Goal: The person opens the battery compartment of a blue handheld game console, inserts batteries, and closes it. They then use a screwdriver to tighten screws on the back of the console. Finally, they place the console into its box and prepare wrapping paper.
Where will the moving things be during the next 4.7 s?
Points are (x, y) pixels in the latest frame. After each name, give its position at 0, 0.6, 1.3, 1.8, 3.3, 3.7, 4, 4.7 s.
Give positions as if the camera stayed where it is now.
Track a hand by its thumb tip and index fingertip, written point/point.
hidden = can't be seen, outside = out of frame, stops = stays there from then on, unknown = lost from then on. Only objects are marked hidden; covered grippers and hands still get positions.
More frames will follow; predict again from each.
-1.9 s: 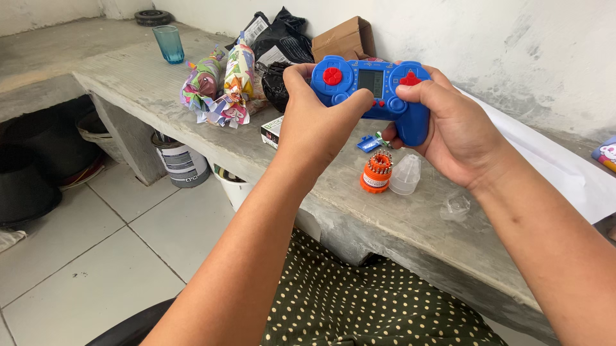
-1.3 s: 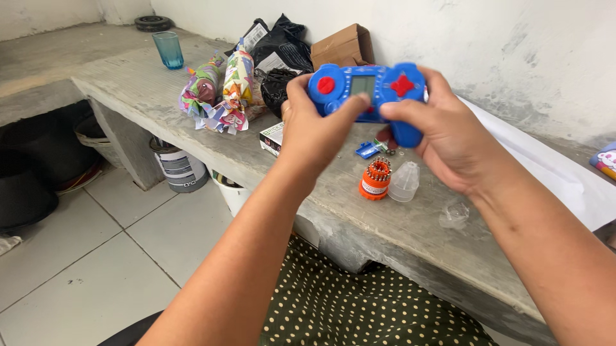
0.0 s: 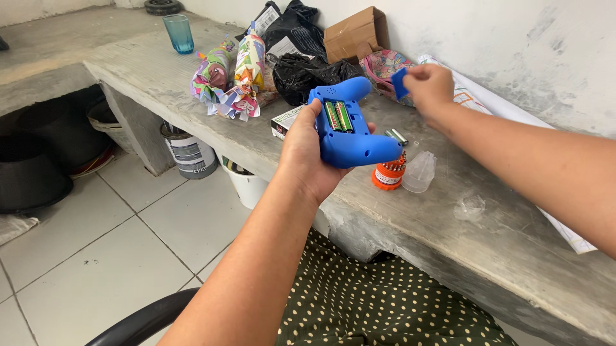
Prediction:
blue handheld game console: (346, 125) (367, 111) (375, 117) (384, 137) (363, 113) (362, 92) (367, 90) (362, 79)
blue battery cover: (399, 84) (393, 77) (395, 67) (378, 115) (348, 96) (351, 83) (357, 81) (358, 75)
left hand: (314, 99)/(345, 102) (346, 72)/(350, 79) (319, 70)/(382, 88) (364, 89)/(399, 104) (361, 96)/(327, 86) (358, 79)/(327, 64) (365, 80)/(334, 58) (357, 68)/(323, 50)
right hand: (405, 76)/(406, 70) (404, 88)/(406, 70) (400, 92)/(400, 57) (405, 122)/(375, 97) (371, 109)/(369, 78) (398, 73)/(374, 79) (398, 75)/(375, 75) (383, 77)/(385, 71)

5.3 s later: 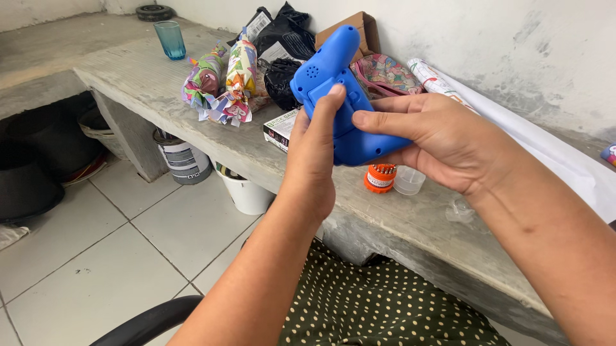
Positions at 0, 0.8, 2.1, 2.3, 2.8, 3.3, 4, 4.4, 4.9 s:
blue handheld game console: (342, 106) (329, 97) (321, 137) (319, 143) (324, 138) (396, 151) (399, 151) (400, 147) (339, 152)
blue battery cover: (333, 104) (326, 104) (316, 131) (311, 136) (318, 132) (388, 138) (391, 137) (392, 133) (332, 145)
tiny silver screw: hidden hidden hidden hidden hidden (410, 120) (399, 126) (407, 115) (470, 183)
left hand: (334, 92)/(338, 86) (308, 77)/(295, 79) (318, 108)/(317, 119) (283, 108)/(308, 124) (290, 108)/(313, 124) (373, 116)/(385, 137) (372, 118)/(388, 138) (373, 113)/(388, 134) (314, 135)/(327, 142)
right hand: (366, 113)/(353, 115) (345, 110)/(346, 91) (433, 116)/(436, 115) (372, 132)/(372, 127) (350, 143)/(352, 140) (420, 112)/(416, 96) (405, 128)/(405, 125) (419, 117)/(413, 99) (469, 189)/(465, 184)

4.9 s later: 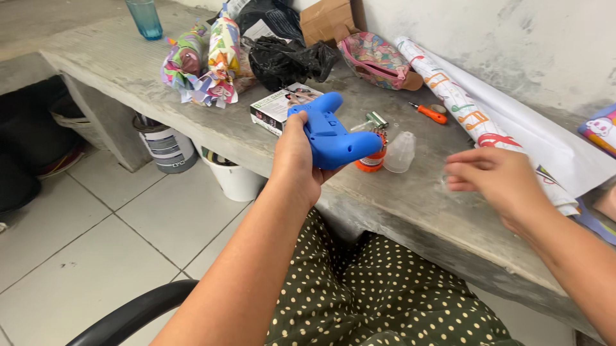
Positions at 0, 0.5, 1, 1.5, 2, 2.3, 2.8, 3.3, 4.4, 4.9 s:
blue handheld game console: (327, 131) (362, 127) (400, 147) (416, 163) (416, 164) (425, 164) (420, 169) (435, 164) (432, 150) (426, 151)
blue battery cover: (320, 123) (355, 117) (392, 137) (408, 154) (408, 155) (417, 154) (413, 159) (427, 153) (424, 139) (417, 140)
tiny silver screw: (458, 156) (504, 207) (541, 247) hidden hidden hidden hidden hidden (434, 125) (427, 128)
left hand: (302, 113)/(315, 121) (338, 105)/(353, 117) (377, 123)/(392, 136) (391, 138)/(401, 152) (391, 137)/(402, 154) (399, 136)/(409, 152) (394, 140)/(402, 155) (409, 134)/(420, 152) (404, 120)/(418, 137) (396, 122)/(410, 134)
right hand: (457, 163)/(452, 159) (500, 254)/(510, 233) (546, 257)/(555, 261) (532, 246)/(541, 248) (536, 246)/(546, 248) (518, 229)/(521, 228) (518, 244)/(524, 239) (505, 161)/(505, 162) (448, 126)/(441, 120) (447, 125)/(438, 115)

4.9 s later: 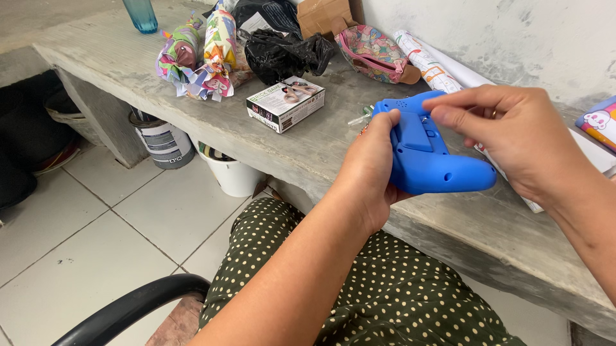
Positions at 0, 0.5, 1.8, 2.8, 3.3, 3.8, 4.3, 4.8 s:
blue handheld game console: (424, 144) (375, 130) (388, 121) (389, 124) (386, 125) (385, 125) (384, 131) (358, 129)
blue battery cover: (414, 133) (367, 121) (380, 108) (380, 113) (378, 114) (377, 115) (375, 121) (355, 121)
orange-handled screwdriver: hidden hidden (436, 30) (432, 39) (416, 44) (417, 37) (412, 47) (404, 61)
tiny silver screw: (424, 120) (376, 110) (391, 96) (389, 99) (386, 102) (386, 101) (382, 108) hidden
left hand: (393, 114)/(407, 126) (347, 105)/(369, 119) (359, 90)/(378, 108) (358, 93)/(379, 111) (357, 96)/(378, 114) (357, 95)/(377, 112) (355, 100)/(376, 119) (340, 99)/(343, 101)
right hand: (444, 117)/(435, 107) (432, 109)/(432, 105) (441, 10)/(430, 31) (414, 34)/(422, 36) (424, 13)/(410, 14) (409, 21)/(403, 11) (409, 19)/(400, 22) (416, 41)/(409, 47)

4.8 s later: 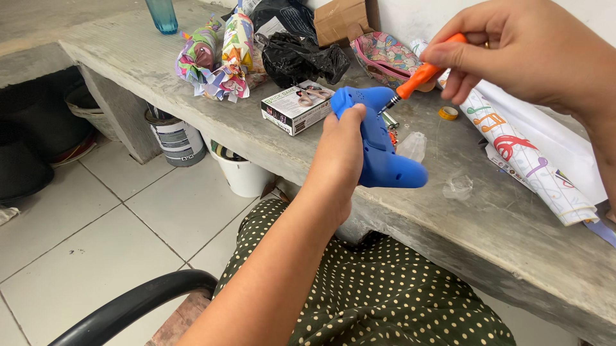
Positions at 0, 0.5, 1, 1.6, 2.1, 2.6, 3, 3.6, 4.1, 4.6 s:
blue handheld game console: (373, 137) (369, 120) (369, 120) (372, 122) (368, 123) (366, 111) (372, 112) (374, 116) stops
blue battery cover: (372, 130) (366, 111) (365, 111) (368, 115) (369, 117) (363, 104) (368, 105) (374, 109) (378, 116) (375, 115)
orange-handled screwdriver: (424, 73) (426, 77) (441, 68) (434, 70) (419, 77) (435, 51) (430, 61) (426, 65) (430, 76) (430, 73)
left hand: (358, 107)/(359, 109) (347, 89)/(347, 87) (347, 91)/(338, 88) (352, 91)/(352, 93) (356, 91)/(358, 93) (346, 82)/(351, 84) (350, 82)/(359, 87) (357, 84)/(360, 84) (366, 89)/(358, 81) (363, 91)/(353, 80)
right hand: (438, 54)/(429, 59) (415, 84)/(424, 79) (423, 79)/(433, 65) (419, 89)/(425, 76) (409, 94)/(424, 74) (424, 74)/(436, 50) (415, 87)/(423, 56) (418, 91)/(423, 65) (412, 93)/(426, 74) (414, 96)/(430, 68)

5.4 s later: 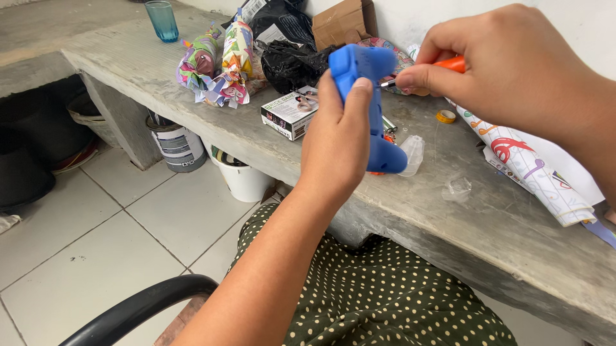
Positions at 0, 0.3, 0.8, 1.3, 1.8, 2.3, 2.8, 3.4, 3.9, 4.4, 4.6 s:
blue handheld game console: (370, 110) (370, 113) (370, 109) (373, 110) (372, 111) (375, 104) (383, 82) (386, 88) (388, 90) (389, 96) (389, 95)
blue battery cover: (372, 108) (371, 108) (366, 103) (368, 105) (370, 107) (376, 102) (373, 70) (378, 76) (381, 80) (389, 89) (389, 89)
orange-handled screwdriver: (430, 70) (434, 59) (430, 59) (427, 59) (421, 62) (433, 57) (446, 49) (465, 35) (465, 35) (458, 44) (458, 43)
tiny silver screw: hidden hidden (374, 84) (377, 85) (381, 74) (385, 62) (389, 48) (393, 56) (394, 60) (398, 68) (398, 67)
left hand: (361, 81)/(342, 67) (356, 83)/(345, 79) (347, 81)/(355, 79) (351, 82)/(356, 74) (354, 82)/(358, 77) (359, 80)/(355, 71) (347, 49)/(377, 69) (352, 54)/(364, 56) (357, 54)/(365, 52) (372, 60)/(372, 52) (372, 59)/(372, 50)
right hand: (407, 90)/(432, 74) (413, 74)/(430, 66) (412, 87)/(417, 56) (417, 76)/(413, 53) (405, 84)/(416, 64) (414, 75)/(431, 63) (472, 28)/(489, 56) (442, 48)/(437, 28) (443, 50)/(440, 34) (439, 55)/(429, 43) (436, 56)/(428, 45)

